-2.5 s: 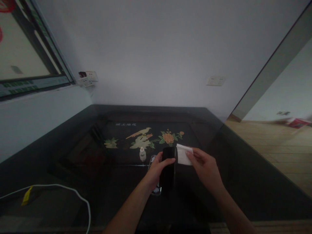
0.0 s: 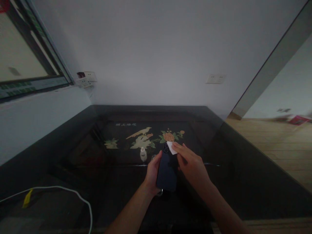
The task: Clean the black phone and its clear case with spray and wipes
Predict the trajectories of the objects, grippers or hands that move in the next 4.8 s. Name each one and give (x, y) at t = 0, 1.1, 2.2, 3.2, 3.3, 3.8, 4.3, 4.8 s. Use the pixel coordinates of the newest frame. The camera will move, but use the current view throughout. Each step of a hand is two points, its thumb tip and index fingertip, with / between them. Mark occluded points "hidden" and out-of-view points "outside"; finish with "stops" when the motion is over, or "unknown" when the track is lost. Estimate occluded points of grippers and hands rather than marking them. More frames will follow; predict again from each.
black phone: (167, 169) (167, 165) (166, 163) (167, 168) (169, 170) (162, 175) (151, 186) (157, 178)
clear patterned phone case: (157, 185) (157, 185) (157, 185) (157, 185) (157, 185) (157, 185) (157, 185) (164, 171)
white folded wipe: (172, 148) (162, 188) (164, 185) (189, 166) (188, 168) (186, 166) (189, 176) (189, 176)
left hand: (164, 151)/(174, 152) (160, 151)/(174, 153) (159, 151)/(178, 159) (163, 151)/(176, 157) (165, 151)/(177, 158) (168, 155)/(171, 157) (162, 164)/(161, 160) (166, 164)/(163, 158)
right hand: (180, 153)/(171, 145) (171, 199)/(161, 195) (172, 198)/(162, 194) (191, 161)/(191, 158) (190, 163)/(189, 158) (182, 162)/(182, 158) (164, 160)/(165, 159) (169, 155)/(169, 157)

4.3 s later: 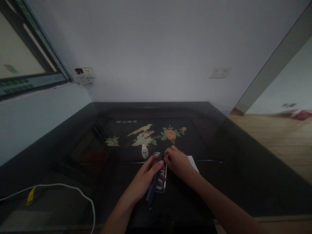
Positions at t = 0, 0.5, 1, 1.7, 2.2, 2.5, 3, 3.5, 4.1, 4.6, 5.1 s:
black phone: (153, 184) (159, 175) (174, 164) (174, 165) (174, 167) (175, 176) (175, 178) (174, 174) (173, 174) (171, 172) (171, 171)
clear patterned phone case: (161, 177) (166, 171) (173, 165) (174, 166) (177, 180) (177, 179) (175, 178) (175, 174) (173, 174) (171, 172) (171, 171)
left hand: (164, 161)/(163, 158) (168, 161)/(165, 155) (178, 167)/(168, 153) (177, 168)/(166, 153) (179, 167)/(168, 161) (173, 163)/(167, 159) (171, 168)/(166, 170) (174, 187)/(171, 182) (176, 187)/(171, 181) (186, 188)/(173, 174) (184, 189)/(167, 169)
right hand: (166, 157)/(166, 156) (170, 152)/(171, 154) (176, 150)/(175, 156) (176, 151)/(171, 154) (171, 155)/(169, 157) (173, 157)/(170, 156) (171, 157)/(170, 158) (172, 155)/(172, 160) (171, 155)/(172, 160) (171, 157)/(171, 156) (170, 157)/(169, 154)

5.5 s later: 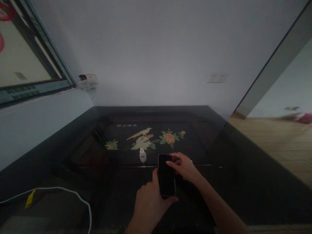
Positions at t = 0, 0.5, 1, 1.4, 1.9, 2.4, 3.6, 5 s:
left hand: (173, 199)/(158, 170) (172, 197)/(156, 169) (174, 198)/(156, 169) (159, 165)/(158, 170) (163, 167)/(156, 177) (162, 164)/(157, 174) (174, 166)/(161, 157) (173, 166)/(160, 157)
right hand: (167, 162)/(168, 156) (166, 162)/(167, 156) (167, 161)/(168, 155) (180, 150)/(180, 154) (182, 153)/(185, 160) (183, 152)/(185, 158) (182, 150)/(184, 156) (181, 150)/(182, 156)

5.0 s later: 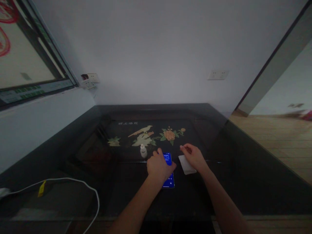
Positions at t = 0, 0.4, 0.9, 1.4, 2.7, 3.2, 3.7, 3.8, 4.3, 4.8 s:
clear patterned phone case: (169, 174) (169, 174) (169, 174) (166, 168) (169, 168) (169, 168) (169, 170) (169, 170) (170, 171) (168, 167)
left hand: (173, 162)/(160, 153) (173, 161)/(160, 153) (170, 160)/(158, 157) (174, 171)/(160, 163) (160, 153)/(162, 158) (158, 152)/(161, 149) (157, 151)/(161, 152) (157, 150)/(162, 153) (159, 150)/(164, 154) (160, 151)/(161, 154)
right hand: (180, 146)/(182, 152) (180, 147)/(182, 152) (181, 147)/(183, 153) (176, 150)/(180, 158) (166, 158)/(165, 158) (166, 158)/(165, 162) (166, 161)/(164, 166) (166, 161)/(164, 165) (168, 162)/(165, 163) (162, 161)/(162, 151)

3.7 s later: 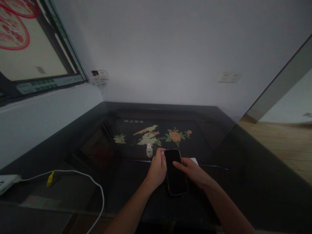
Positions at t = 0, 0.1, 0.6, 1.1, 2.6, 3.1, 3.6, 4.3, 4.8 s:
black phone: (176, 172) (176, 172) (178, 173) (176, 168) (179, 173) (178, 167) (176, 162) (169, 164) (183, 155)
clear patterned phone case: (176, 172) (176, 172) (178, 173) (176, 170) (179, 173) (177, 170) (175, 165) (167, 167) (177, 182)
left hand: (164, 151)/(168, 153) (165, 151)/(169, 154) (167, 151)/(172, 155) (168, 152)/(168, 155) (172, 153)/(176, 158) (173, 155)/(173, 161) (172, 155)/(171, 161) (169, 164)/(167, 156) (165, 163)/(166, 164)
right hand: (173, 163)/(170, 167) (174, 163)/(171, 167) (176, 163)/(172, 165) (170, 163)/(169, 152) (186, 150)/(177, 151) (170, 160)/(177, 149) (172, 164)/(174, 151) (172, 170)/(168, 160) (186, 154)/(182, 150)

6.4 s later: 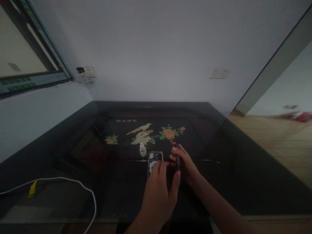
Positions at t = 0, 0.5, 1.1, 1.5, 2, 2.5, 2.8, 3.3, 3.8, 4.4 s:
black phone: (178, 161) (173, 166) (175, 169) (174, 168) (173, 168) (173, 169) (173, 169) (171, 170) stops
small white spray bottle: (143, 150) (143, 150) (143, 150) (143, 150) (143, 150) (143, 150) (143, 150) (143, 149) (143, 148) (158, 150)
left hand: (176, 172)/(174, 167) (180, 176)/(171, 169) (181, 187)/(167, 168) (182, 187)/(167, 169) (180, 187)/(167, 170) (180, 187)/(167, 170) (177, 184)/(166, 168) (151, 141)/(150, 143) (146, 151)/(144, 149) (161, 157)/(154, 154)
right hand: (173, 148)/(174, 145) (175, 147)/(172, 145) (173, 152)/(171, 149) (172, 153)/(172, 150) (172, 154)/(172, 151) (172, 154)/(171, 151) (172, 154)/(172, 150) (186, 148)/(187, 146) (183, 148)/(184, 148) (158, 150)/(160, 144)

